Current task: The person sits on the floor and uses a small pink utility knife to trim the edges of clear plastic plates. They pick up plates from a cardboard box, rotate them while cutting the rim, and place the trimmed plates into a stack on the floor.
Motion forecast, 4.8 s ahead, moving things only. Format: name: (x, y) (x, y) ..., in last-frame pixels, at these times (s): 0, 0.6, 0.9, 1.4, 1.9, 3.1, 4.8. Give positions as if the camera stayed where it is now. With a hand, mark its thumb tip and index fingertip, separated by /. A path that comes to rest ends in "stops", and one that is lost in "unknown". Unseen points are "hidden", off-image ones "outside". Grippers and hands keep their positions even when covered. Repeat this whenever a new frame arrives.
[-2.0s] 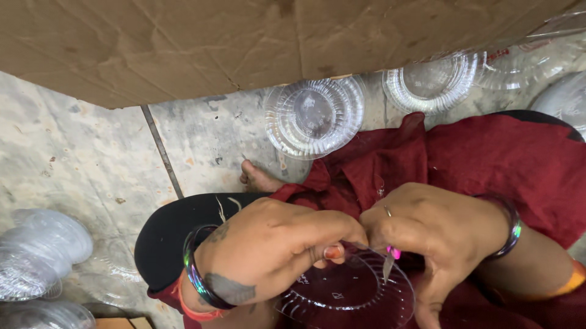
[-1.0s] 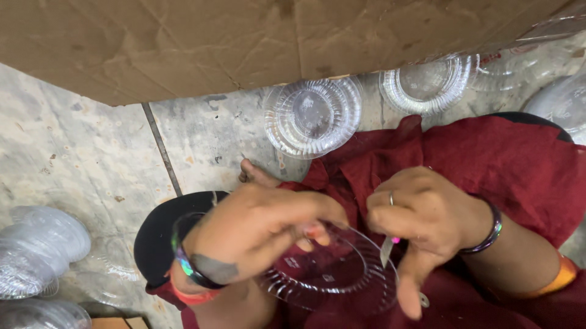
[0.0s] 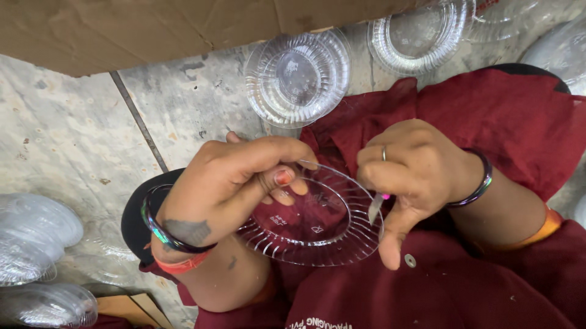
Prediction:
small pink utility knife: (384, 197) (369, 176) (369, 179) (375, 182) (374, 170) (382, 157) hidden
clear fluted plastic plate: (309, 214) (317, 222) (318, 223) (315, 219) (310, 214) (293, 154) hidden
left hand: (285, 170)/(310, 160) (287, 175)/(322, 166) (298, 175)/(324, 167) (302, 173)/(324, 167) (288, 164)/(311, 153) (243, 107)/(251, 84) outside
right hand: (394, 266)/(387, 183) (413, 272)/(362, 172) (413, 274)/(363, 175) (402, 271)/(371, 176) (408, 265)/(368, 168) (364, 193)/(387, 145) unknown

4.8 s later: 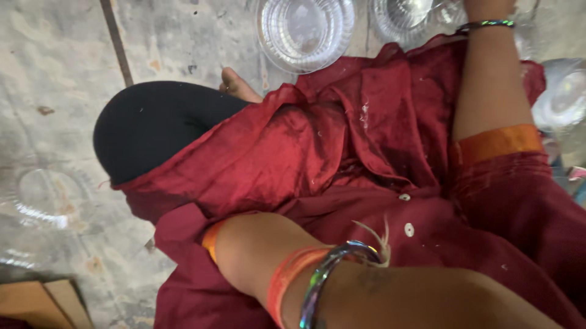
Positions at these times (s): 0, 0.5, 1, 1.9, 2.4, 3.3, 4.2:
small pink utility knife: hidden hidden hidden (525, 66) (560, 86) (447, 100) (463, 114)
clear fluted plastic plate: hidden hidden (393, 17) (474, 59) (545, 101) (490, 90) (489, 63)
clear fluted plastic plate: hidden hidden hidden (478, 30) (534, 48) (396, 68) (447, 64)

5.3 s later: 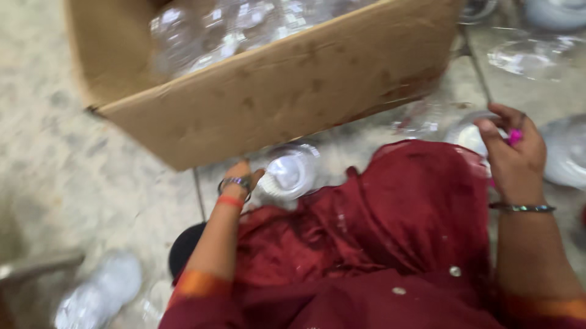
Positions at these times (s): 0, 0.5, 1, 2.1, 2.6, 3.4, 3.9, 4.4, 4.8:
small pink utility knife: (514, 138) (333, 148) (340, 139) (365, 150) (370, 151) (365, 139) (358, 143) (358, 139) (360, 134)
clear fluted plastic plate: (287, 171) (293, 167) (296, 161) (295, 147) (295, 145) (285, 137) (284, 131) (288, 136) (291, 138)
clear fluted plastic plate: hidden hidden hidden (302, 155) (301, 153) (290, 147) (286, 147) (286, 149) (290, 150)
left hand: (267, 169)/(249, 160) (268, 158)/(268, 159) (278, 146)/(273, 140) (262, 149)/(263, 144) (262, 153)/(260, 140) (251, 148)/(247, 145) (254, 146)/(244, 139) (252, 145)/(253, 142) (262, 144)/(257, 132)
right hand: (480, 128)/(485, 117) (323, 153)/(329, 148) (321, 140)/(324, 140) (344, 145)/(345, 148) (353, 137)/(346, 139) (352, 133)/(344, 128) (337, 133)/(331, 125) (334, 134)/(338, 138) (335, 127)/(339, 136)

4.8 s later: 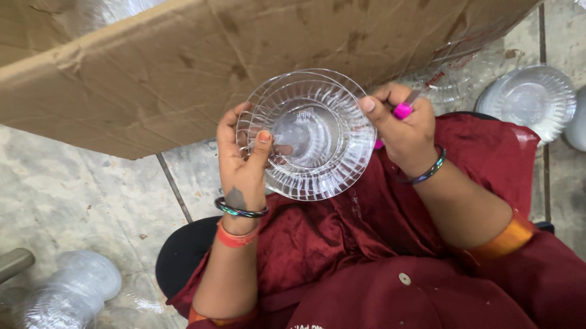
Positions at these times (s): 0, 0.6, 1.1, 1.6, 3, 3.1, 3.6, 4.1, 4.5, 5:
small pink utility knife: (400, 113) (395, 128) (404, 120) (403, 90) (388, 86) (388, 86) (388, 87) (398, 90) (426, 91) (407, 113)
clear fluted plastic plate: (311, 131) (300, 122) (311, 126) (344, 65) (333, 61) (332, 62) (331, 65) (331, 84) (363, 59) (335, 114)
clear fluted plastic plate: (301, 137) (290, 130) (309, 126) (344, 65) (333, 61) (332, 62) (331, 65) (331, 84) (363, 59) (307, 120)
clear fluted plastic plate: hidden hidden hidden (291, 133) (316, 149) (319, 148) (315, 156) (295, 170) (320, 150) (322, 153)
left hand: (263, 132)/(250, 110) (258, 132)/(245, 117) (276, 139)/(264, 131) (270, 132)/(246, 124) (315, 164)/(312, 121) (324, 173)/(319, 130) (304, 142)/(293, 125) (256, 150)/(253, 147) (285, 143)/(289, 135) (261, 132)/(254, 124)
right hand: (365, 103)/(365, 111) (379, 134)/(348, 106) (376, 122)/(354, 100) (386, 63)/(382, 57) (371, 59)/(367, 58) (370, 59)/(367, 56) (369, 62)/(366, 59) (374, 73)/(371, 75) (406, 66)/(405, 59) (382, 101)/(373, 94)

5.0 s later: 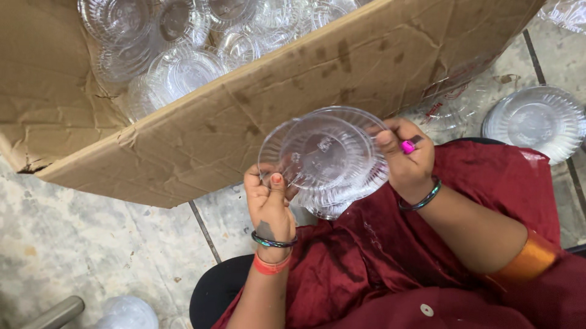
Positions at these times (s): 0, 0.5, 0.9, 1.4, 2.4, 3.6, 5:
small pink utility knife: (407, 146) (410, 151) (413, 150) (406, 157) (427, 140) (373, 158) (520, 200)
clear fluted plastic plate: (341, 154) (346, 154) (345, 149) (333, 167) (346, 144) (336, 196) (468, 201)
clear fluted plastic plate: (317, 160) (314, 165) (320, 161) (327, 167) (295, 235) (329, 197) (420, 191)
left hand: (277, 175)/(270, 169) (266, 180)/(267, 166) (276, 180)/(269, 156) (282, 178)/(273, 150) (244, 190)/(260, 183) (293, 185)/(287, 184) (395, 182)/(393, 178)
right hand: (381, 139)/(374, 132) (382, 146)/(372, 131) (385, 140)/(375, 131) (399, 160)/(365, 135) (411, 122)/(391, 118) (351, 152)/(350, 157) (491, 199)/(476, 189)

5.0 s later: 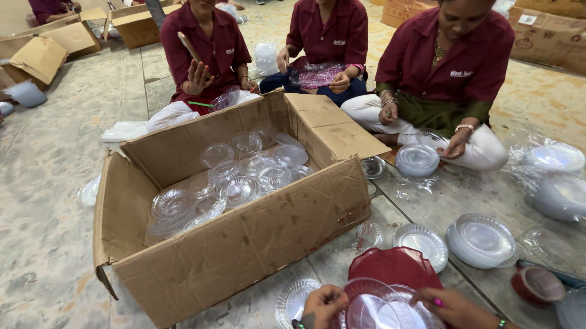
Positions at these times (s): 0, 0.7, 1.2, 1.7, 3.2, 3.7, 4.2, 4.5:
small pink utility knife: (438, 302) (398, 317) (407, 320) outside (328, 248) (323, 258) (319, 266) hidden
clear fluted plastic plate: (407, 313) (397, 311) outside outside (297, 268) (292, 273) (288, 277) (288, 284)
left hand: (347, 301)/(346, 299) outside/(358, 326) (313, 319)/(321, 313) outside (249, 296)/(251, 293) (241, 291)/(245, 294) (265, 285)/(262, 285) (268, 284)/(267, 286)
right hand: (419, 305)/(409, 301) outside/(373, 326) (391, 321)/(392, 320) outside (311, 251)/(306, 235) (301, 316)/(281, 310) (310, 269)/(301, 262) (323, 270)/(310, 252)

